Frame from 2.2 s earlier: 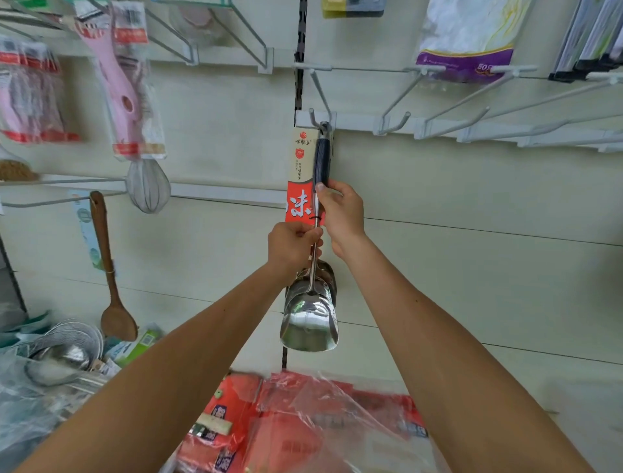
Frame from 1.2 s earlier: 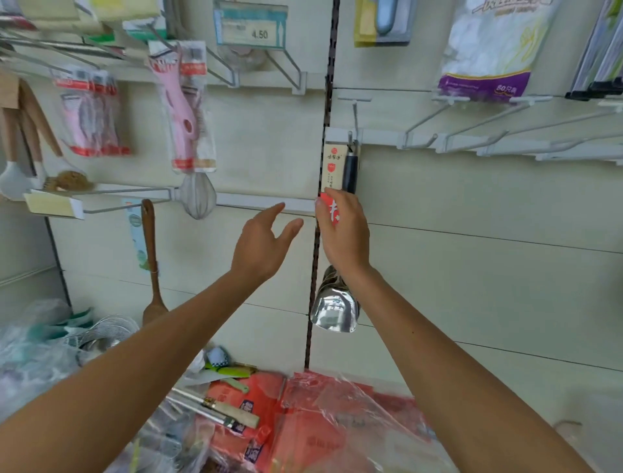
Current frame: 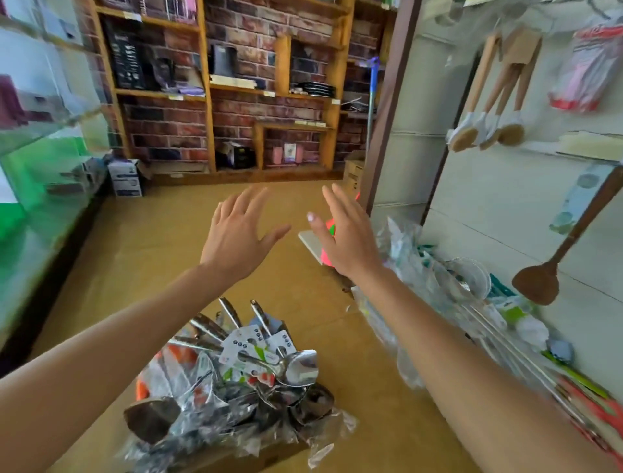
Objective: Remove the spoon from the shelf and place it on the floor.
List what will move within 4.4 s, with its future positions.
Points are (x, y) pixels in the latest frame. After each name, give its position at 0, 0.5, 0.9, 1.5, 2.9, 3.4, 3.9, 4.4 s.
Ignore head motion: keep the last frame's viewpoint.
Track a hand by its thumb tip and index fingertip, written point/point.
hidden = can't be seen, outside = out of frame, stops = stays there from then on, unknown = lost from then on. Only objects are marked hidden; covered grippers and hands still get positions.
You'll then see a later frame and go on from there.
all-steel spatula with white card: (253, 359) (253, 359) (245, 359) (246, 363) (341, 296) (536, 309) outside outside
left hand: (288, 224)/(266, 186) (210, 301)/(207, 293) (205, 345)/(199, 365) (208, 345)/(201, 353) (331, 245)/(327, 254) (612, 247)/(598, 251) outside unknown
right hand: (312, 213)/(326, 188) (236, 288)/(250, 264) (238, 338)/(249, 323) (248, 370)/(257, 348) (351, 316)/(348, 307) (573, 345)/(577, 335) outside unknown

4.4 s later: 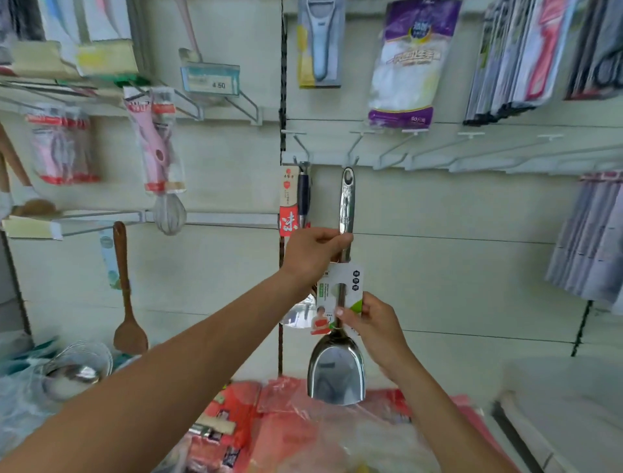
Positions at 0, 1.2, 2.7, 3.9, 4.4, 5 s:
all-steel spatula with white card: (342, 288) (344, 262) (345, 234) hidden hidden hidden
left hand: (348, 236)/(349, 240) (353, 215)/(348, 216) (316, 227)/(309, 221) unknown
right hand: (337, 311)/(348, 315) (345, 277)/(352, 284) (332, 244)/(337, 240) unknown

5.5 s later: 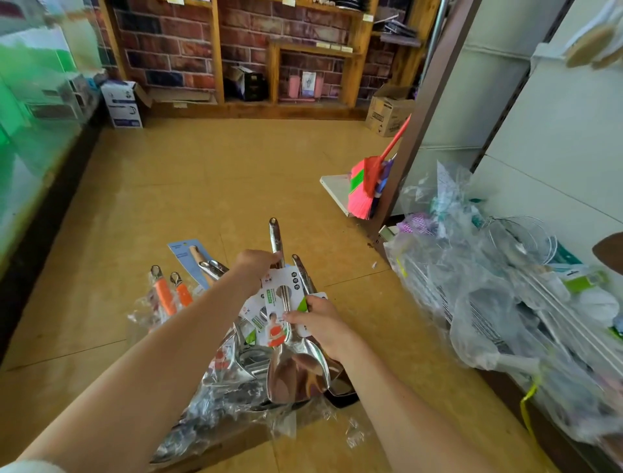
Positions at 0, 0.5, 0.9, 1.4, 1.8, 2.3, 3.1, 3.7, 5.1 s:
all-steel spatula with white card: (287, 309) (385, 263) (603, 231) outside hidden hidden hidden hidden hidden
left hand: (283, 253)/(275, 265) (390, 196)/(385, 200) (598, 138)/(594, 142) outside unknown
right hand: (284, 320)/(284, 309) (374, 274)/(371, 262) (546, 233)/(542, 222) outside unknown

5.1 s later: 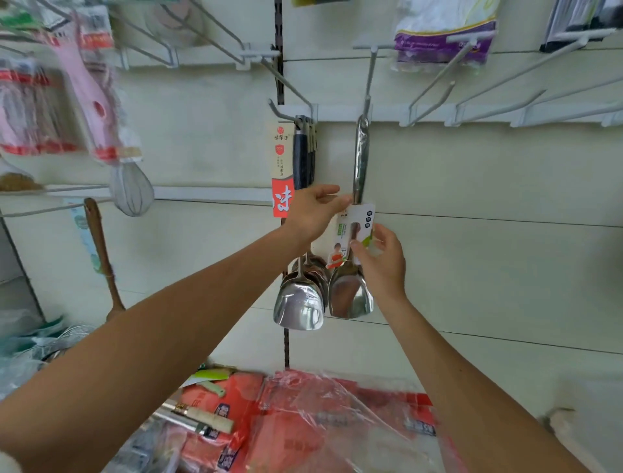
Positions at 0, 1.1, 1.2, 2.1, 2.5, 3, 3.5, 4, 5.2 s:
all-steel spatula with white card: (355, 222) hidden hidden hidden hidden hidden hidden hidden (336, 240)
all-steel spatula with white card: hidden hidden hidden hidden hidden hidden hidden outside (263, 289)
right hand: (354, 242)/(369, 227) outside outside unknown

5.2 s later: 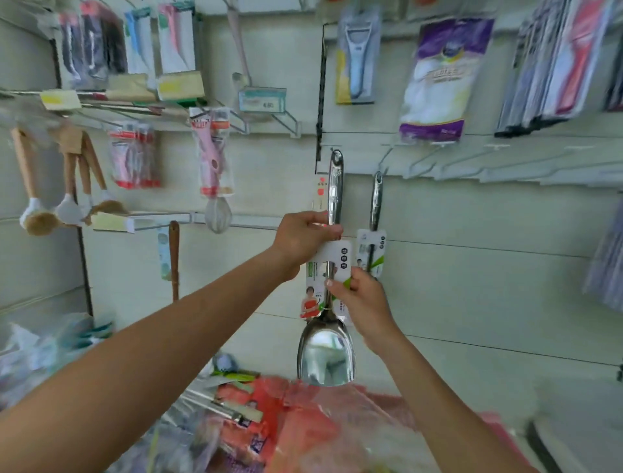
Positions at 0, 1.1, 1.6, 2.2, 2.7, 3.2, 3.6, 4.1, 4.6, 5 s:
all-steel spatula with white card: (330, 270) (382, 271) (378, 266) (375, 251) (373, 246) stops
left hand: (342, 230)/(331, 225) (391, 234)/(382, 232) (388, 229)/(378, 229) (384, 223)/(374, 220) (380, 229)/(369, 223) (329, 220)/(318, 213) (144, 224)/(137, 214) outside outside outside
right hand: (325, 280)/(329, 279) (377, 284)/(377, 274) (375, 273)/(378, 273) (373, 260)/(375, 259) (375, 262)/(379, 253) (334, 249)/(338, 239) (168, 266)/(177, 250) outside outside outside

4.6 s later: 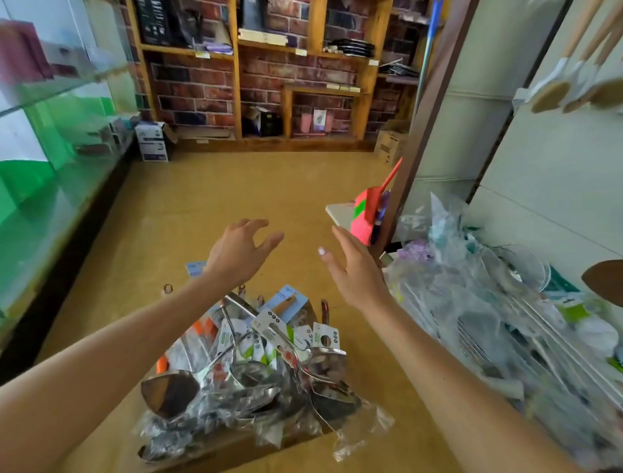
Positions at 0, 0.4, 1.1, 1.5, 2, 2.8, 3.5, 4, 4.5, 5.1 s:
all-steel spatula with white card: (277, 334) (277, 334) (272, 330) (270, 331) (281, 322) (352, 290) outside hidden hidden hidden
left hand: (282, 231)/(267, 221) (254, 284)/(242, 292) (255, 306)/(245, 316) (252, 306)/(245, 312) (265, 290)/(255, 297) (337, 244)/(327, 252) outside unknown
right hand: (322, 247)/(334, 224) (286, 292)/(296, 269) (273, 337)/(276, 316) (268, 334)/(275, 322) (277, 324)/(281, 321) (350, 291)/(350, 286) outside unknown

